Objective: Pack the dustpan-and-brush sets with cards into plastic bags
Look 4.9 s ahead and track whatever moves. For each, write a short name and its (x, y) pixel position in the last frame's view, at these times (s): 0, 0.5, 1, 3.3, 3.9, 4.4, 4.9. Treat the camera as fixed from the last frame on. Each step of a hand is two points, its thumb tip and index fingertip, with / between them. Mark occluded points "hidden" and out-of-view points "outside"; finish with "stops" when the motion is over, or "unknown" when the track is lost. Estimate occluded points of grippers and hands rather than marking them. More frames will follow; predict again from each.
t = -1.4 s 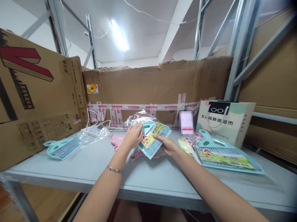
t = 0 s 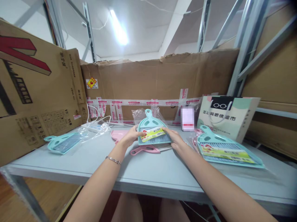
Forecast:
teal dustpan: (152, 129) (151, 132) (152, 124) (225, 142) (231, 145) (230, 148) (230, 148)
teal hand brush: (151, 124) (151, 122) (151, 121) (219, 135) (225, 138) (224, 141) (224, 141)
pink dustpan: (118, 136) (118, 136) (118, 136) (118, 136) (118, 136) (118, 136) (134, 128)
yellow-green product card: (153, 134) (152, 128) (151, 124) (227, 147) (236, 153) (236, 158) (236, 158)
clear plastic bag: (148, 120) (151, 132) (151, 125) (229, 148) (236, 154) (234, 156) (234, 156)
left hand: (148, 135)/(146, 128) (144, 129)/(144, 130) (142, 127)/(140, 129) (208, 142)/(200, 130) (220, 149)/(196, 131) (142, 127)/(141, 129) (129, 131)/(132, 132)

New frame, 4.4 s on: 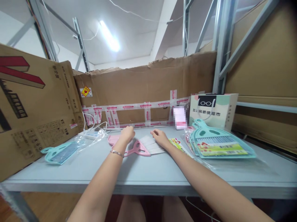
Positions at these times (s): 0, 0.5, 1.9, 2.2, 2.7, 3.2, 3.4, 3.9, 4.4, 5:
pink dustpan: (116, 141) (126, 133) (120, 121) (119, 122) (129, 133) (132, 141) (137, 140) stops
pink hand brush: (142, 148) (142, 148) (143, 148) (145, 134) (145, 136) (143, 138) (146, 136) (144, 136) (145, 137) (146, 137)
left hand: (137, 131)/(136, 133) (125, 136)/(128, 137) (113, 120)/(114, 119) (110, 116)/(112, 115) (129, 120)/(133, 125) (139, 125)/(144, 130) (146, 132)/(147, 134) (143, 129)/(140, 136) (144, 127)/(144, 129) (144, 127)/(146, 132)
right hand: (150, 132)/(150, 134) (146, 139)/(147, 137) (143, 155)/(142, 156) (149, 130)/(145, 130) (149, 130)/(147, 129) (146, 131)/(147, 131) (148, 129)/(148, 130) (147, 128)/(145, 129) (145, 130)/(143, 126) (144, 127)/(144, 127)

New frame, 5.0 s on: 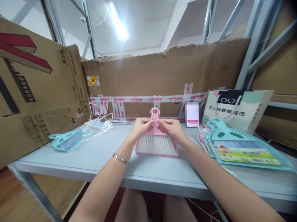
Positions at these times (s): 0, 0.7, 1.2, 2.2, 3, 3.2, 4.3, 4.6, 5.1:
pink dustpan: (156, 136) (153, 136) (150, 131) (155, 131) (151, 117) (152, 118) (153, 120) (154, 121) (154, 123)
pink hand brush: (156, 131) (152, 131) (150, 126) (155, 126) (150, 111) (151, 112) (152, 115) (153, 115) (152, 118)
yellow-green product card: (193, 145) (193, 145) (187, 146) (157, 140) (159, 118) (160, 119) (162, 120) (162, 121) (160, 124)
clear plastic bag: (97, 129) (97, 129) (97, 129) (97, 129) (97, 129) (97, 129) (98, 126) (130, 128) (132, 133)
left hand: (156, 120)/(156, 126) (151, 128)/(150, 130) (149, 123)/(148, 120) (152, 122)/(151, 126) (147, 120)/(143, 112) (148, 119)/(143, 113) (113, 130)/(110, 129) (133, 127)/(129, 133) (130, 135)/(131, 136)
right hand: (156, 120)/(154, 121) (173, 123)/(170, 123) (177, 142)/(174, 134) (154, 138)/(154, 139) (166, 117)/(165, 118) (160, 121)/(160, 121) (161, 124)/(163, 122) stops

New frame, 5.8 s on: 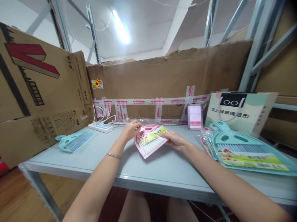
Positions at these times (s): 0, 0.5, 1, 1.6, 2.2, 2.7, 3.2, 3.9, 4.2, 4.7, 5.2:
pink dustpan: (150, 139) (152, 131) (153, 127) (153, 130) (153, 134) (151, 127) (153, 123) (151, 124) (151, 123) (151, 123) (150, 126)
pink hand brush: (147, 134) (150, 125) (152, 121) (151, 124) (152, 131) (150, 123) (152, 119) (151, 119) (152, 118) (151, 118) (149, 121)
yellow-green product card: (154, 136) (155, 130) (157, 127) (155, 132) (151, 133) (150, 127) (153, 124) (148, 127) (149, 127) (150, 129) (150, 131)
clear plastic bag: (145, 124) (146, 120) (147, 119) (149, 124) (153, 133) (151, 128) (153, 126) (149, 125) (150, 125) (150, 125) (149, 127)
left hand: (141, 127)/(143, 128) (147, 129)/(149, 130) unknown
right hand: (158, 136)/(157, 132) (161, 132)/(161, 128) (162, 130)/(163, 126) (163, 129)/(161, 128) (163, 131)/(161, 131) (164, 132)/(165, 132) (165, 127)/(171, 131) (156, 140)/(159, 126) (158, 138)/(161, 124) (159, 138)/(162, 123) (160, 136)/(163, 121)

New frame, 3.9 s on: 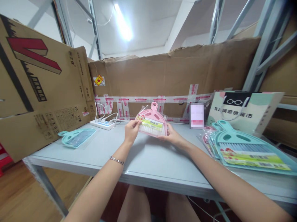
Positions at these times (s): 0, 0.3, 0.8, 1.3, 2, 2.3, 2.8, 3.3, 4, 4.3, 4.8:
pink dustpan: (153, 121) (153, 120) (153, 121) (152, 123) (153, 123) (158, 126) (180, 108) (153, 124) (133, 136) (132, 134) (137, 129)
pink hand brush: (154, 117) (154, 115) (153, 116) (151, 118) (150, 120) (153, 124) (176, 104) (147, 123) (144, 131) (153, 133) (155, 132)
yellow-green product card: (151, 125) (152, 124) (153, 126) (153, 128) (159, 129) (166, 137) (174, 155) stops
clear plastic bag: (151, 122) (153, 122) (153, 122) (152, 124) (151, 122) (124, 118) (108, 124) (110, 122) stops
left hand: (141, 122)/(142, 122) (142, 123)/(143, 123) (143, 127)/(140, 115) (145, 126)/(143, 128) (146, 121)/(149, 123) (125, 120)/(126, 120) (118, 116)/(105, 112) (137, 120)/(136, 114) (124, 140)/(124, 138) (122, 147)/(129, 146) (130, 140)/(133, 138)
right hand: (157, 137)/(161, 123) (160, 135)/(162, 122) (161, 136)/(164, 120) (162, 134)/(165, 118) (163, 128)/(163, 125) (168, 125)/(171, 124) (184, 117)/(190, 115) (161, 121)/(162, 113) (150, 135)/(146, 136) (162, 143)/(156, 140) (163, 135)/(159, 130)

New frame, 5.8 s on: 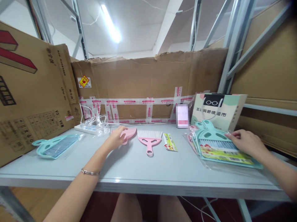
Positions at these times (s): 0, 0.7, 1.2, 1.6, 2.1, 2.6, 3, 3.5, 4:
teal dustpan: (219, 144) (168, 125) (141, 119) (151, 120) (176, 109) (144, 121) (134, 120) (128, 129) (129, 131)
teal hand brush: (214, 137) (166, 119) (138, 116) (146, 118) (173, 108) (141, 119) (148, 118) (148, 136) (151, 135)
yellow-green product card: (224, 154) (170, 131) (145, 123) (157, 124) (170, 142) stops
clear plastic bag: (222, 151) (171, 133) (142, 121) (136, 116) (100, 126) (94, 128) stops
left hand: (125, 134)/(128, 131) (149, 122)/(145, 117) (133, 118)/(127, 117) (126, 115)/(125, 119) (97, 122)/(81, 118) (131, 117)/(130, 110) (128, 117)/(124, 112) (126, 132)/(127, 133) (126, 127)/(131, 127)
right hand: (225, 134)/(231, 137) (174, 112)/(174, 113) (151, 126)/(153, 126) (161, 124)/(162, 122) (183, 114)/(187, 114) (158, 119)/(160, 118) (146, 121)/(144, 118) (154, 138)/(148, 138) (223, 135)/(227, 139)

